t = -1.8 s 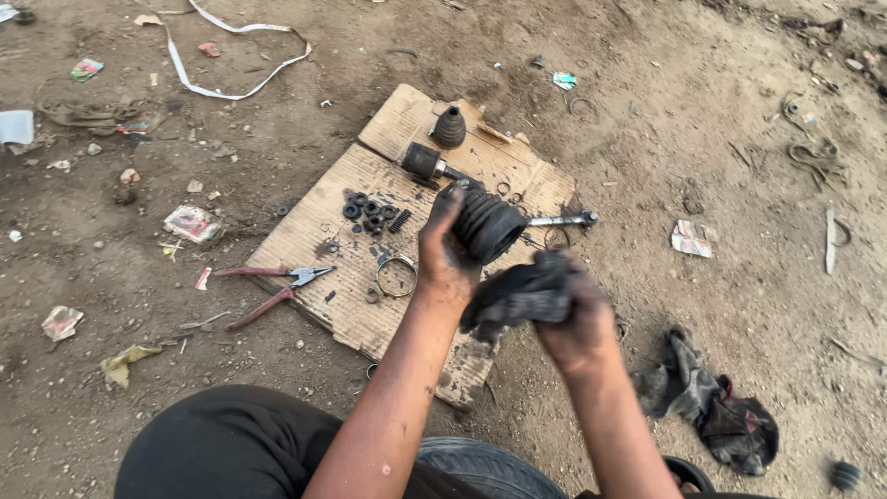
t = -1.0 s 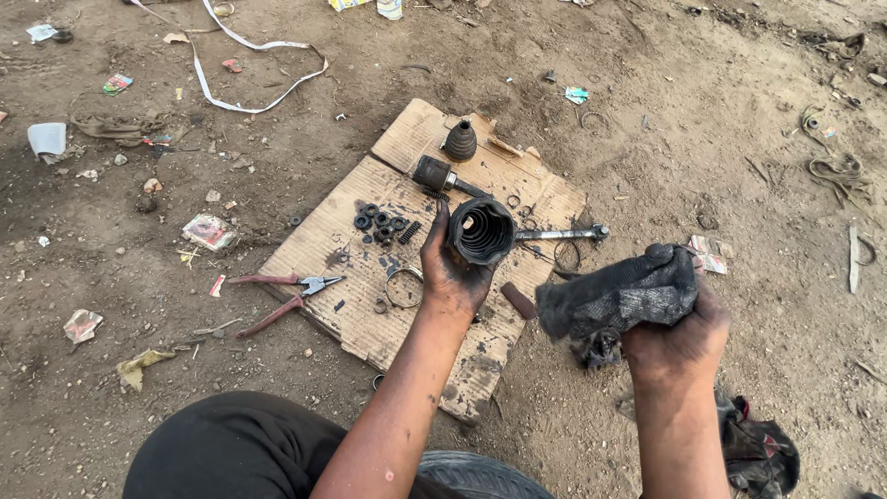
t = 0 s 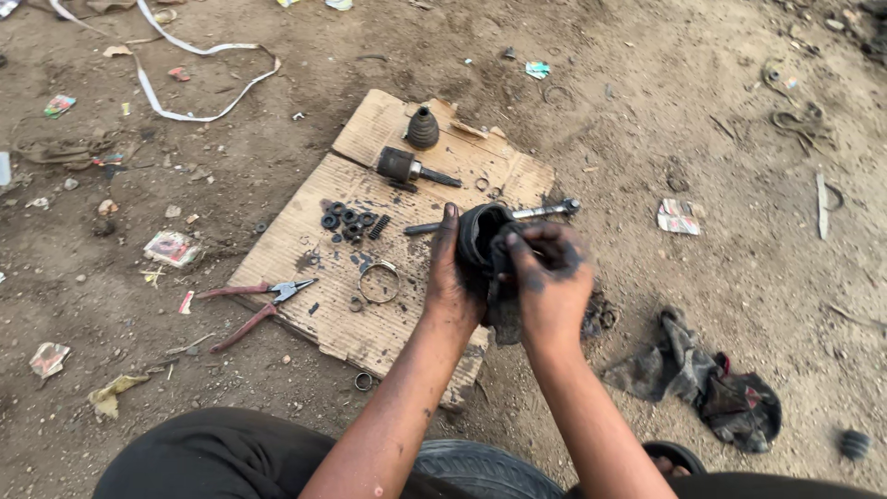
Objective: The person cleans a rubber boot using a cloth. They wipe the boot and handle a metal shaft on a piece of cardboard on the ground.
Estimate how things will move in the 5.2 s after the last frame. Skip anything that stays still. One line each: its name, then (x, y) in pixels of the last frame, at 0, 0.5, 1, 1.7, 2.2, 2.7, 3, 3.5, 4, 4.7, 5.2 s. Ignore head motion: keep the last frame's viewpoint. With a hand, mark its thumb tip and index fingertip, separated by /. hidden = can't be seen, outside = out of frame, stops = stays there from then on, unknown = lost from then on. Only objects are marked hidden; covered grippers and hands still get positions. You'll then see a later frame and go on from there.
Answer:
black ribbed rubber boot: (482, 237) (478, 243) (468, 236) (471, 239) (467, 244) (477, 249) (467, 255) (468, 250) (443, 240) (460, 241) (460, 249)
dark grey wiping cloth: (504, 288) (499, 239) (496, 254) (512, 248) (499, 257) (502, 257) (484, 306) (477, 307) (500, 293) (485, 279) (432, 310)
left hand: (444, 210)/(486, 211) (450, 219)/(475, 223) (437, 208)/(464, 207) (427, 213)/(474, 208) (422, 219)/(481, 216) (446, 218)/(496, 232) (431, 225)/(486, 232) (424, 222)/(483, 233) (393, 208)/(446, 204) (419, 212)/(439, 201) (434, 206)/(427, 202)
right hand: (514, 241)/(528, 238) (492, 287)/(495, 248) (513, 261)/(524, 243) (544, 241)/(546, 221) (500, 256)/(524, 247) (484, 252)/(498, 259) (491, 273)/(486, 262) (467, 278)/(482, 262) (570, 247)/(569, 237) (530, 267)/(526, 250) (485, 299)/(466, 279)

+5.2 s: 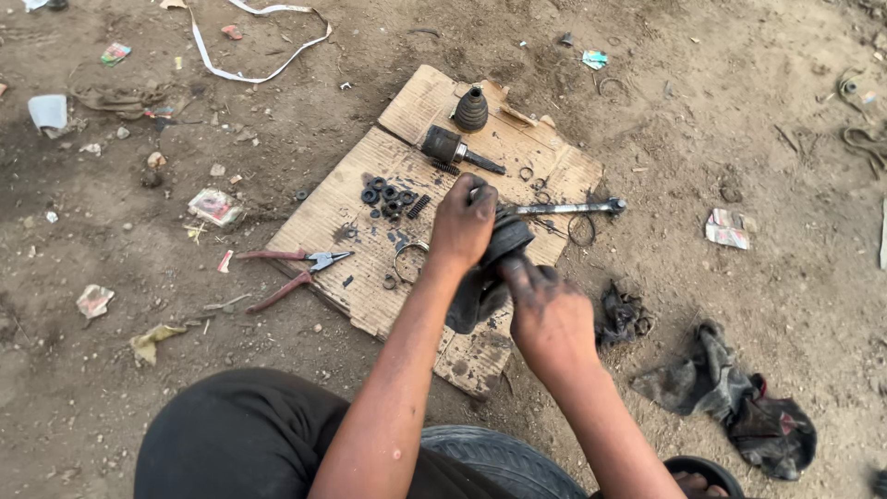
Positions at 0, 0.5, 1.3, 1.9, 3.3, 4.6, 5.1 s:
black ribbed rubber boot: (506, 238) (498, 254) (503, 230) (514, 235) (426, 200) (519, 242) (521, 255)
dark grey wiping cloth: (475, 297) (479, 322) (535, 269) (560, 244) (486, 307) (492, 337) (492, 337)
reddish-brown sandpaper strip: hidden hidden hidden (528, 279) (528, 279) (565, 260) (535, 251)
left hand: (486, 191)/(476, 186) (489, 210)/(488, 235) (464, 194)/(486, 197) (476, 196)/(485, 206) (383, 186)/(389, 184) (511, 185)/(521, 208) (512, 201)/(512, 222)
right hand: (532, 292)/(513, 269) (512, 310)/(501, 294) (546, 267)/(544, 237) (547, 256)/(555, 245) (471, 323)/(467, 314) (575, 267)/(569, 250) (557, 267)/(546, 254)

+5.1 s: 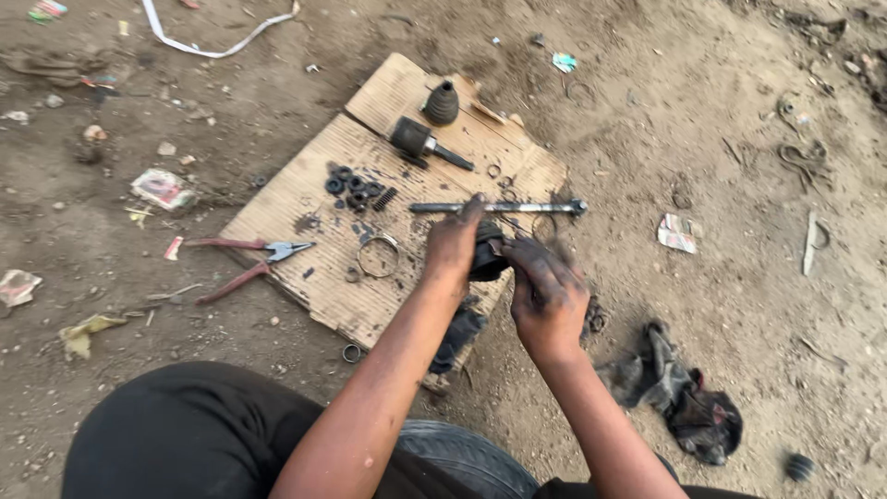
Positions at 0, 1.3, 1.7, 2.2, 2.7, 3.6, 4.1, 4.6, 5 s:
black ribbed rubber boot: (486, 252) (493, 237) (492, 233) (495, 235) (489, 228) (508, 222) (496, 223) (498, 230) (495, 238)
reddish-brown sandpaper strip: (500, 249) hidden hidden hidden (521, 257) (539, 230) hidden hidden hidden
left hand: (480, 199)/(479, 219) (472, 186)/(474, 219) (472, 177)/(475, 207) (480, 185)/(497, 204) (466, 181)/(484, 195) (512, 199)/(502, 194) (495, 189)/(470, 187) (488, 193)/(484, 196) (482, 208)/(477, 217)
right hand: (521, 265)/(511, 252) (583, 234)/(573, 218) (599, 227)/(589, 212) (581, 244)/(554, 234) (542, 268)/(516, 250) (552, 243)/(546, 218) (578, 235)/(560, 222) (572, 246)/(561, 233) (559, 252)/(543, 229)

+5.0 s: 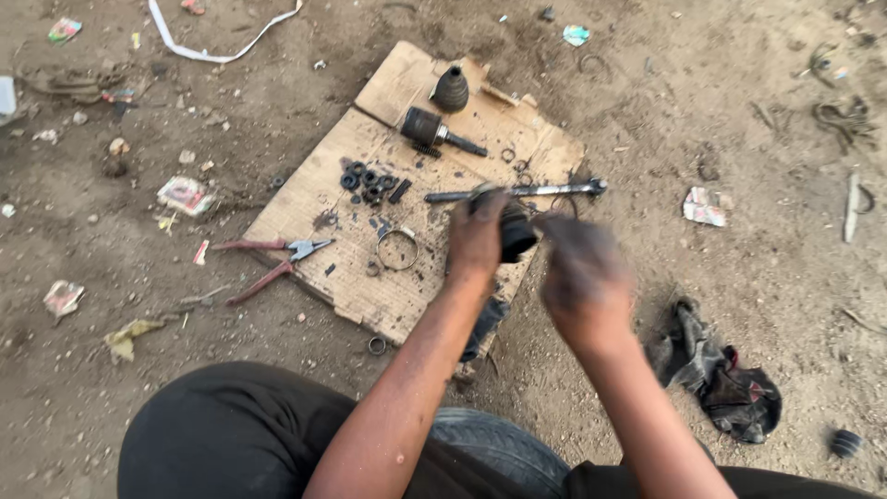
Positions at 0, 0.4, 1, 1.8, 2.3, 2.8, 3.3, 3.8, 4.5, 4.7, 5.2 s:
black ribbed rubber boot: (511, 229) (510, 233) (498, 215) (507, 218) (503, 225) (506, 227) (504, 225) (482, 215) (413, 194) (414, 194) (488, 202)
reddish-brown sandpaper strip: hidden hidden (580, 210) (566, 219) (581, 214) (552, 232) (554, 233) (579, 246) (574, 280) (562, 287) (527, 309)
left hand: (497, 199)/(492, 208) (502, 192)/(503, 204) (498, 180)/(483, 186) (490, 171)/(493, 187) (516, 196)/(506, 200) (499, 188)/(508, 193) (497, 191)/(506, 196) (476, 176)/(489, 190) (384, 158)/(398, 160) (385, 161)/(399, 165) (477, 182)/(480, 162)
right hand: (578, 240)/(560, 218) (560, 256)/(539, 235) (593, 220)/(579, 207) (578, 228)/(571, 204) (592, 221)/(584, 196) (564, 239)/(561, 218) (579, 231)/(574, 218) (591, 218)/(588, 215) (559, 235)/(562, 242) (556, 235)/(566, 251) (524, 244)/(534, 207)

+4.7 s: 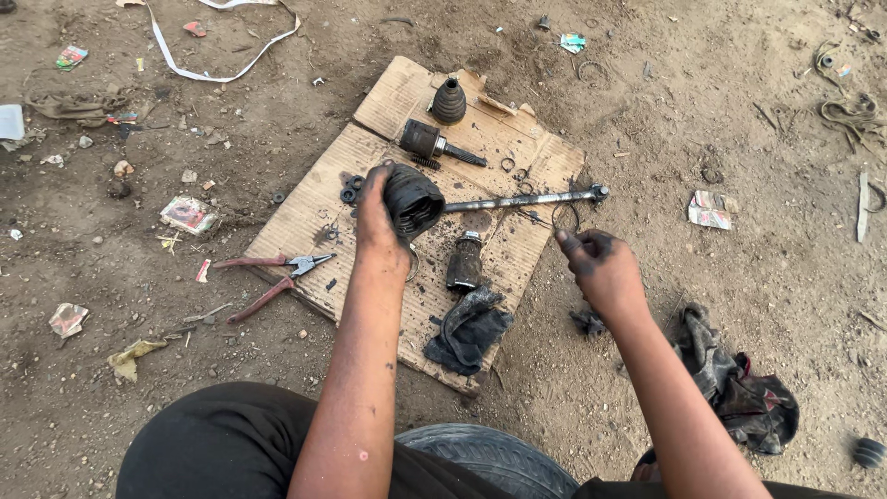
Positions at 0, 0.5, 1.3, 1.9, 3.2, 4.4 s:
black ribbed rubber boot: (413, 201) (488, 208) (521, 211) (533, 212) (531, 225) (525, 232)
reddish-brown sandpaper strip: (565, 294) (528, 317) stops
left hand: (382, 168)/(397, 172) (475, 188)/(479, 167) (506, 194)/(507, 180) (514, 200)/(511, 177) (525, 207)/(512, 193) (520, 212)/(495, 205)
right hand: (559, 239)/(570, 255) (525, 250)/(535, 212) (530, 247)/(551, 204) (516, 251)/(561, 195) (530, 251)/(557, 212) (529, 262)/(548, 223)

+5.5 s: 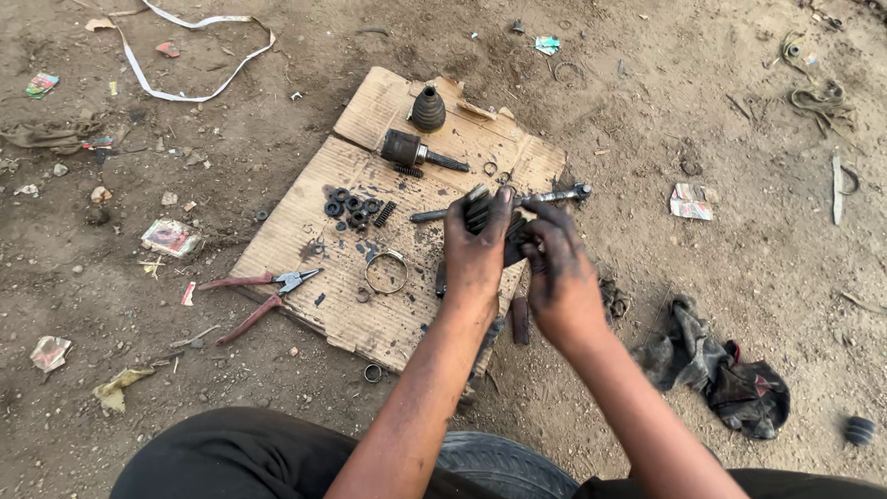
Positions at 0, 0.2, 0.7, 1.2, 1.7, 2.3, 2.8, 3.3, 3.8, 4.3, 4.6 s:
black ribbed rubber boot: (502, 226) (510, 216) (524, 218) (516, 219) (509, 226) (509, 217) (522, 213) (519, 209) (485, 197) (433, 187) (440, 192)
left hand: (504, 198)/(485, 199) (499, 193)/(499, 176) (528, 212)/(504, 185) (520, 214)/(501, 191) (508, 211)/(490, 204) (522, 213)/(496, 186) (526, 202)/(511, 189) (529, 206)/(504, 178) (494, 183)/(466, 169) (432, 168)/(404, 160) (438, 174)/(412, 162)
right hand: (532, 251)/(528, 227) (549, 234)/(546, 208) (519, 259)/(547, 208) (518, 262)/(544, 218) (517, 264)/(533, 224) (530, 243)/(534, 220) (513, 260)/(545, 210) (518, 257)/(550, 215) (515, 254)/(531, 228) (596, 215)/(606, 211) (541, 284)/(542, 279)

